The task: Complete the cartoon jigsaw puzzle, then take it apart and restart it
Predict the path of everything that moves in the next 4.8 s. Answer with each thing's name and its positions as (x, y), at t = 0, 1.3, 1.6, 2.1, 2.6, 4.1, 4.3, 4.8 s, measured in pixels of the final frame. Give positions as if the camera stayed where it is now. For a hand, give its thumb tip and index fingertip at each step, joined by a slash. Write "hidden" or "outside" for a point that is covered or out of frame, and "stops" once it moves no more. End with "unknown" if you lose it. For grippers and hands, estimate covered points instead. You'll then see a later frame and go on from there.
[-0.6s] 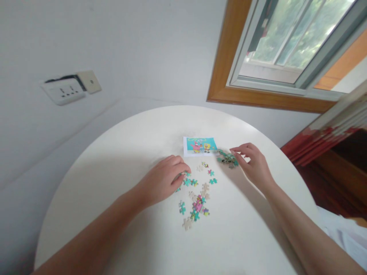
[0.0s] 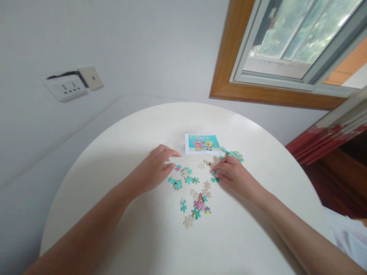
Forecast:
teal and yellow puzzle piece: (178, 184) (178, 184) (178, 184) (177, 184) (172, 175) stops
left hand: (174, 164)/(180, 158) (184, 176)/(185, 173) (176, 166)/(178, 168) (176, 189)/(180, 184) (168, 177)/(172, 176) (181, 168)/(179, 170) (179, 165)/(177, 168) (176, 161)/(175, 164)
right hand: (218, 175)/(212, 171) (206, 184)/(196, 179) (208, 179)/(201, 175) (208, 182)/(199, 180) stops

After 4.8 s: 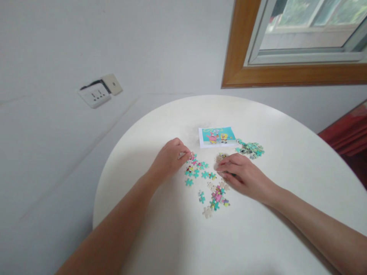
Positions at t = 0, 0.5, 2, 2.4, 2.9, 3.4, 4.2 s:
pile of pink and teal puzzle pieces: (211, 188) (211, 188) (208, 180) (206, 176) (201, 173) stops
left hand: (191, 154)/(190, 157) (199, 174)/(201, 172) (209, 189)/(211, 178) (203, 183)/(207, 176) (193, 180)/(198, 174) (190, 175)/(197, 175) (193, 175)/(197, 175)
right hand: (225, 175)/(216, 172) (227, 172)/(215, 169) (225, 174)/(219, 172) (225, 173)/(218, 172) (226, 174)/(216, 169) (220, 178)/(214, 174) (216, 179)/(212, 179)

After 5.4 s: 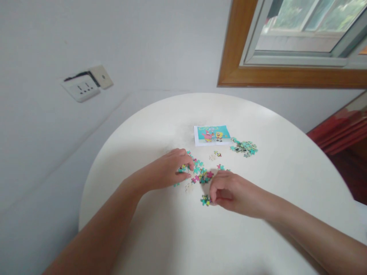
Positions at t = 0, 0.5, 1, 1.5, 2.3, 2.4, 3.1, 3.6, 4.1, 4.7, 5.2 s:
purple and yellow puzzle piece: (210, 200) (244, 147) hidden hidden hidden hidden hidden hidden hidden hidden hidden
pale puzzle piece: hidden hidden hidden hidden hidden hidden hidden hidden hidden (203, 171) (220, 155)
left hand: (188, 174)/(191, 173) (190, 173)/(191, 172) (188, 165)/(191, 166) (188, 165)/(192, 164) (188, 165)/(192, 164) (189, 165)/(192, 164) (181, 172)/(186, 170) (179, 164)/(184, 166) (181, 162)/(185, 162) (183, 180)/(187, 177) (188, 191)/(192, 186)
right hand: (213, 201)/(213, 205) (248, 147)/(245, 147) (234, 164)/(226, 165) (235, 172)/(230, 172) (225, 175)/(219, 175) (226, 172)/(219, 174) (210, 182)/(202, 177) (202, 185)/(195, 178) (201, 185)/(195, 177) (207, 172)/(203, 174) (223, 155)/(219, 154)

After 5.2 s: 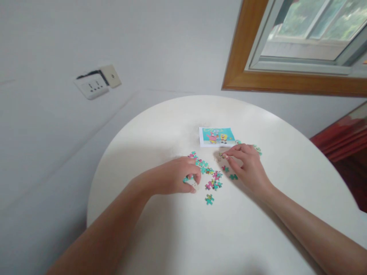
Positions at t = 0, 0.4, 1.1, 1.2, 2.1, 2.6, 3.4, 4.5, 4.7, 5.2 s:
pile of green and teal puzzle pieces: (255, 149) (255, 149) (255, 149) (255, 149) (255, 149) (255, 149) (255, 149) (252, 149) (248, 147) (246, 151)
pile of pink and teal puzzle pieces: (207, 173) (207, 173) (207, 173) (207, 173) (222, 182) (195, 165) (186, 150) (190, 155) (186, 152) (171, 154)
left hand: (194, 190)/(198, 186) (196, 180)/(201, 180) (196, 160)/(202, 161) (197, 160)/(203, 160) (219, 171)/(228, 170) (225, 178)/(223, 178) (211, 163)/(210, 163) (193, 156)/(194, 153) (190, 151)/(189, 152) (214, 160)/(217, 155)
right hand: (229, 157)/(224, 155) (228, 158)/(223, 159) (229, 162)/(220, 157) (227, 163)/(216, 159) (244, 157)/(233, 155) (248, 152)/(238, 151) (250, 153)/(239, 149) (256, 143)/(248, 140) (244, 147)/(239, 139) (241, 153)/(237, 146)

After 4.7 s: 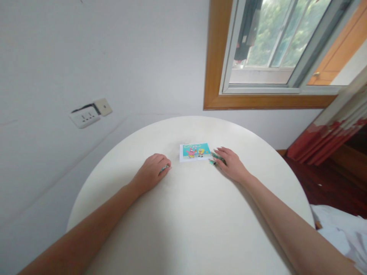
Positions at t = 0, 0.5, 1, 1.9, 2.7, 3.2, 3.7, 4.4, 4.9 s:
pile of green and teal puzzle pieces: (218, 160) (216, 163) (217, 167) (194, 197) stops
pile of pink and teal puzzle pieces: (163, 169) (152, 171) stops
light green puzzle piece: hidden hidden hidden hidden (203, 192) (202, 191) (200, 184) (200, 180) (200, 180)
left hand: (169, 168)/(170, 169) (185, 173)/(188, 168) (180, 171)/(184, 167) (190, 167)/(195, 161) (188, 187)/(194, 187) (186, 197)/(193, 189) (191, 207)/(195, 192) (190, 196)/(192, 190) (186, 200)/(188, 193)
right hand: (216, 160)/(213, 153) (214, 165)/(212, 159) (215, 167)/(212, 163) (205, 187)/(198, 181) (208, 184)/(198, 185) (209, 190)/(201, 189) (208, 185)/(201, 183) (209, 192)/(206, 190) (212, 191)/(203, 189)

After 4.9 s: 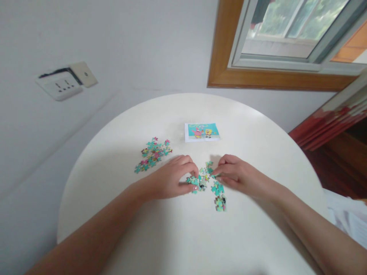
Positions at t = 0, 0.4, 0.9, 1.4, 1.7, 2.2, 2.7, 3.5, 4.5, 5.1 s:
left hand: (194, 187)/(197, 179) (191, 178)/(196, 177) (189, 170)/(195, 167) (193, 176)/(198, 172) (193, 176)/(198, 172) (192, 172)/(198, 170) (194, 183)/(199, 176) (190, 172)/(193, 172) (196, 177)/(201, 172) (192, 170)/(199, 172)
right hand: (224, 178)/(213, 175) (226, 171)/(221, 173) (222, 175)/(218, 172) (227, 188)/(219, 187) (225, 196)/(220, 200) (227, 177)/(224, 177) (224, 179)/(218, 180) (222, 174)/(211, 172) (218, 175)/(213, 170) (232, 162)/(222, 161)

